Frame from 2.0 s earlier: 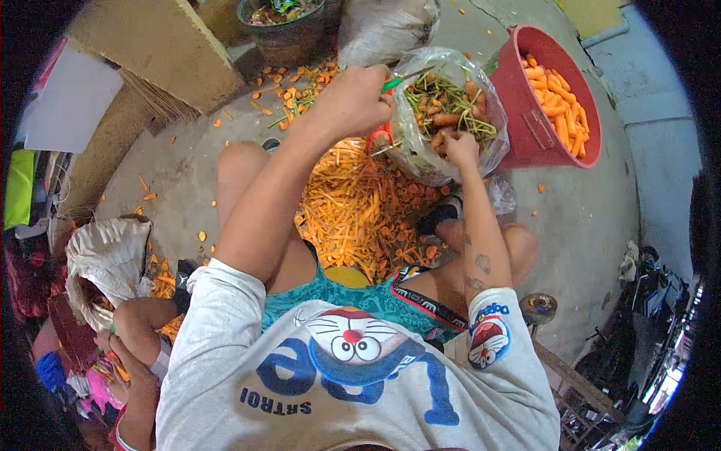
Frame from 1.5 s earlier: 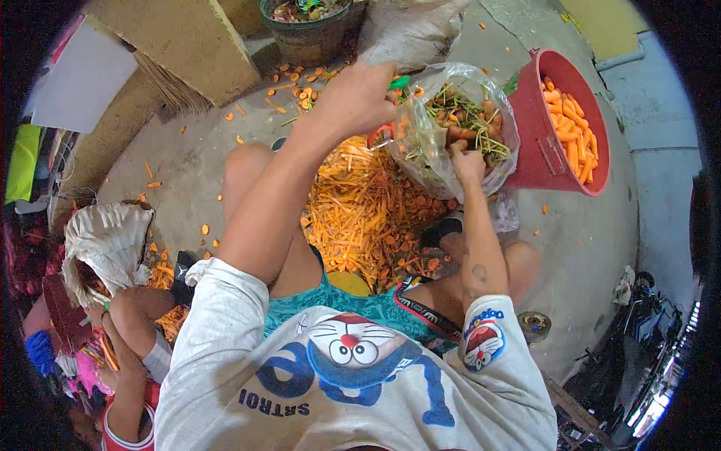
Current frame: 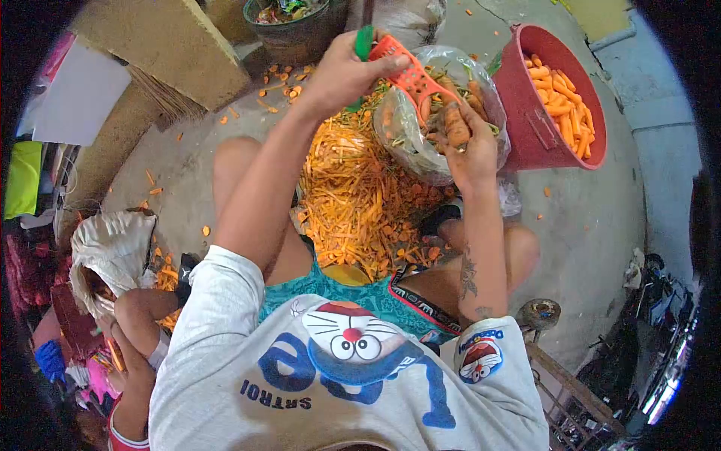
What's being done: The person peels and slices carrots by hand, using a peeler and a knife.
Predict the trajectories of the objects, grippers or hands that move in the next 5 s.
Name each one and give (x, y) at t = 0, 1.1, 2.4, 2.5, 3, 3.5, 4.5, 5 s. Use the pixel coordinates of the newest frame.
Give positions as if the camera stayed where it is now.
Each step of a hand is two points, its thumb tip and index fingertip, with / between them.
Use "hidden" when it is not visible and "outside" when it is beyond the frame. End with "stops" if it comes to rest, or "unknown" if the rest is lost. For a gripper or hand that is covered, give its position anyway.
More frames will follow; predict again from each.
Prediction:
orange plastic peeler: (412, 79) (383, 43) (419, 74) (379, 39) (438, 113) (409, 67) (389, 144) (402, 117)
green-handled knife: (366, 28) (329, 20) (359, 34) (313, 18) (391, 71) (351, 33) (420, 96) (416, 82)
carrot: (455, 120) (451, 122) (461, 135) (455, 125) (463, 123) (461, 132) (446, 119) (472, 110)
left hand: (408, 63)/(399, 61) (382, 33)/(372, 27) (406, 56)/(396, 49) (370, 27)/(361, 25) (418, 69)/(408, 62) (401, 53)/(390, 42) (404, 117)/(396, 105) (405, 98)/(396, 81)
right hand: (467, 102)/(450, 89) (470, 109)/(447, 101) (472, 116)/(449, 104) (472, 118)/(446, 105) (473, 105)/(446, 92) (477, 112)/(451, 99) (460, 111)/(429, 116) (484, 98)/(456, 89)

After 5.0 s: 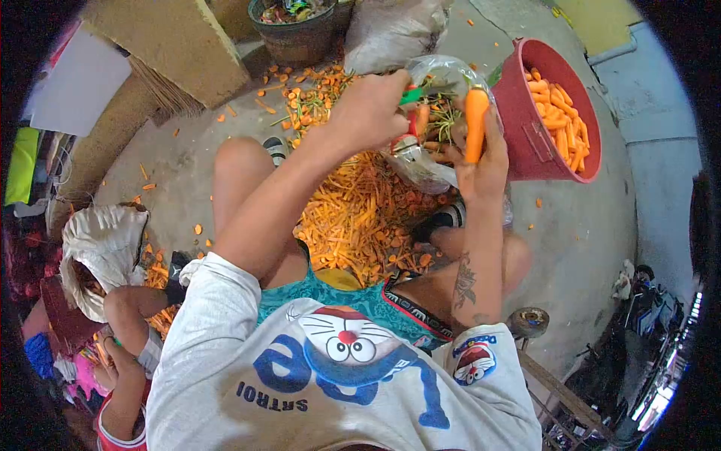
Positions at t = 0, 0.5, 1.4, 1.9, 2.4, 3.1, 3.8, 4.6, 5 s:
orange plastic peeler: (406, 126) (386, 158) (368, 87) (391, 108) (387, 87) (417, 76) (417, 84) (429, 102) (403, 65)
green-handled knife: (422, 92) (415, 111) (374, 52) (408, 75) (362, 49) (370, 41) (367, 46) (382, 54) (349, 35)
carrot: (475, 124) (480, 138) hidden hidden hidden hidden hidden hidden hidden
carrot: hidden hidden (423, 116) (448, 106) (457, 111) (461, 135) (464, 137) (461, 149) (453, 145)
left hand: (410, 108)/(402, 90) (391, 127)/(384, 121) (369, 71)/(356, 57) (395, 88)/(389, 70) (394, 75)/(380, 65) (414, 62)/(405, 57) (417, 69)/(407, 62) (430, 89)/(419, 75) (398, 51)/(391, 47)
right hand: (489, 113)/(461, 102) (469, 141)/(467, 125) (421, 121)/(425, 127) (448, 90)/(438, 85) (464, 114)/(463, 100) (476, 127)/(456, 108) (481, 139)/(459, 119) (470, 132)/(455, 111) (470, 130)/(452, 108)

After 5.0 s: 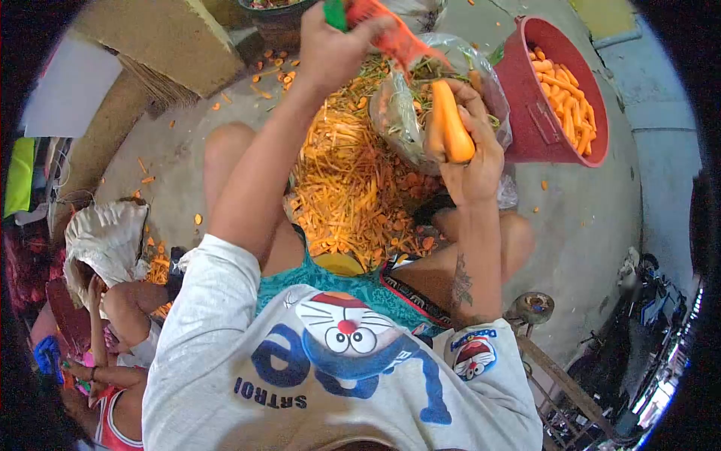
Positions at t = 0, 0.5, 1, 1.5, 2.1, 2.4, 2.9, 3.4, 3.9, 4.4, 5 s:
orange plastic peeler: (394, 37) (413, 70) (423, 75) (390, 37) (408, 133) (393, 123) (410, 140) (364, 117) (344, 102) (372, 98) (373, 71)
green-handled knife: (333, 9) (350, 32) (366, 28) (325, 9) (433, 87) (411, 74) (440, 96) (392, 58) (370, 43) (397, 54) (363, 34)
carrot: (452, 122) (457, 120) (463, 129) (458, 118) (464, 115) (480, 109) (457, 110) hidden hidden hidden hidden
carrot: hidden hidden hidden hidden hidden hidden hidden hidden (448, 110) (443, 84) (458, 90)
left hand: (389, 23)/(380, 19) (410, 53)/(396, 42) (422, 57)/(412, 45) (390, 21)/(375, 10) (414, 103)/(411, 82) (402, 94)/(397, 82) (412, 108)/(411, 89) (367, 76)/(364, 62) (349, 61)/(345, 50) (373, 70)/(371, 53) (367, 55)/(354, 44)
right hand: (470, 105)/(450, 82) (472, 105)/(456, 80) (482, 110)/(461, 82) (480, 109)/(449, 87) (481, 108)/(457, 102) (506, 102)/(481, 80) (454, 99)/(453, 101) (548, 99)/(537, 85) (444, 127)/(451, 107) (454, 68)/(448, 71) (476, 90)/(464, 75)

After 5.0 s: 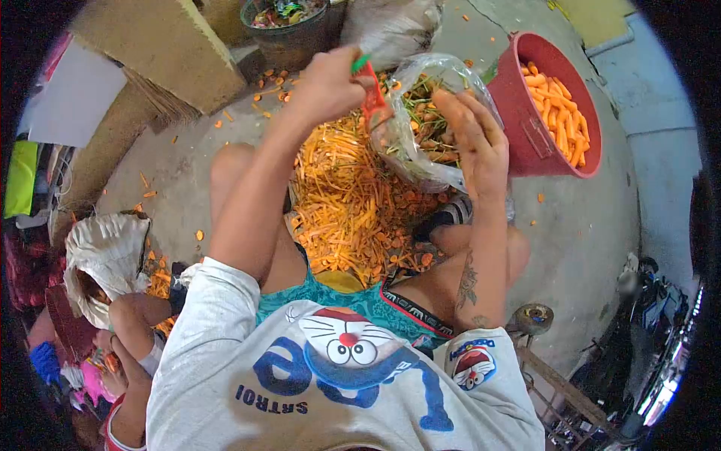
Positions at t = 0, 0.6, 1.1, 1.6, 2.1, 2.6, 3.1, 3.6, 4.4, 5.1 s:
orange plastic peeler: (373, 96) (434, 126) (387, 54) (439, 137) (388, 58) (437, 127) (405, 76) (419, 103) (440, 134) (379, 160)
green-handled knife: (364, 60) (404, 82) (333, 29) (407, 101) (332, 30) (394, 95) (349, 41) (370, 73) (394, 98) (408, 116)
carrot: (453, 113) (450, 141) (455, 140) (459, 138) (456, 145) (460, 138) (458, 146) (461, 140) (462, 146) (461, 153)
left hand: (367, 80)/(355, 69) (431, 113)/(425, 98) (389, 45)/(376, 38) (431, 108)/(415, 92) (384, 48)/(373, 40) (429, 101)/(420, 89) (403, 74)/(396, 64) (415, 89)/(405, 77) (434, 111)/(423, 97) (391, 131)/(386, 121)
right hand: (470, 113)/(458, 98) (465, 119)/(442, 106) (471, 130)/(447, 112) (472, 127)/(449, 108) (474, 134)/(451, 117) (477, 129)/(453, 111) (479, 138)/(457, 121) (482, 146)/(451, 125) (477, 133)/(456, 117) (469, 139)/(436, 132)

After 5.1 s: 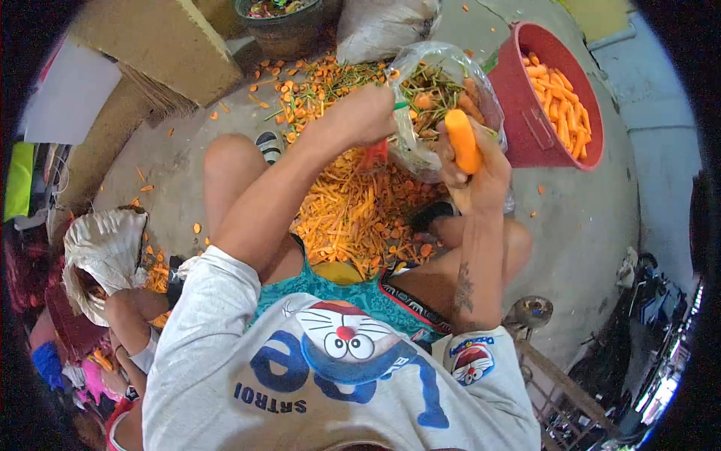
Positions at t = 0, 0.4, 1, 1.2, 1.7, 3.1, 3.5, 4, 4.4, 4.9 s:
orange plastic peeler: (376, 149) (420, 148) (374, 141) (373, 137) (349, 124) (421, 87) (388, 52) (443, 125) (427, 93) (385, 45)
green-handled knife: (407, 104) (446, 113) (404, 88) (402, 82) (377, 64) (376, 34) (335, 24) (406, 77) (375, 47) (326, 22)
carrot: hidden hidden hidden hidden (466, 99) (455, 131) (447, 126) (460, 138) (460, 134) (457, 127)
left hand: (389, 119)/(384, 109) (418, 122)/(413, 105) (382, 105)/(375, 97) (380, 100)/(376, 89) (356, 83)/(349, 73) (422, 71)/(408, 67) (388, 39)/(378, 37) (446, 105)/(437, 93) (430, 82)/(418, 69) (390, 42)/(379, 37)
right hand: (470, 127)/(436, 119) (473, 115)/(456, 117) (593, 135)/(565, 100) (500, 89)/(479, 83) (465, 108)/(468, 88) (470, 112)/(450, 96) (463, 120)/(438, 103) (476, 115)/(451, 98) (478, 116)/(451, 100) (478, 123)/(448, 109)

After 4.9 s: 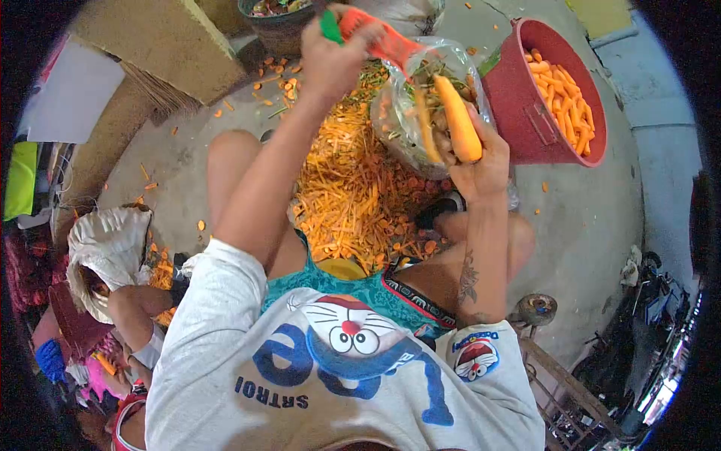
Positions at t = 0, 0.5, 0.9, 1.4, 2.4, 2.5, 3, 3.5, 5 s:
orange plastic peeler: (385, 39) (447, 116) (446, 113) (397, 50) (391, 49) (391, 44) (391, 127) (391, 130) (359, 128)
green-handled knife: (327, 17) (405, 79) (396, 68) (337, 24) (336, 17) (328, 16) (409, 80) (416, 87) (378, 73)
carrot: (457, 118) (465, 133) (465, 132) (458, 126) (447, 124) (448, 122) (464, 120) (482, 115) hidden
left hand: (390, 36)/(379, 31) (429, 77)/(419, 66) (434, 82)/(424, 71) (397, 44)/(385, 36) (386, 28)/(380, 24) (383, 29)/(375, 26) (394, 93)/(389, 77) (397, 99)/(393, 85) (364, 87)/(359, 73)
right hand: (478, 114)/(448, 101) (479, 110)/(456, 97) (478, 108)/(453, 98) (475, 115)/(451, 99) (462, 111)/(438, 108) (464, 109)/(442, 106) (475, 114)/(449, 108) (510, 105)/(469, 91) (515, 433)/(493, 406)

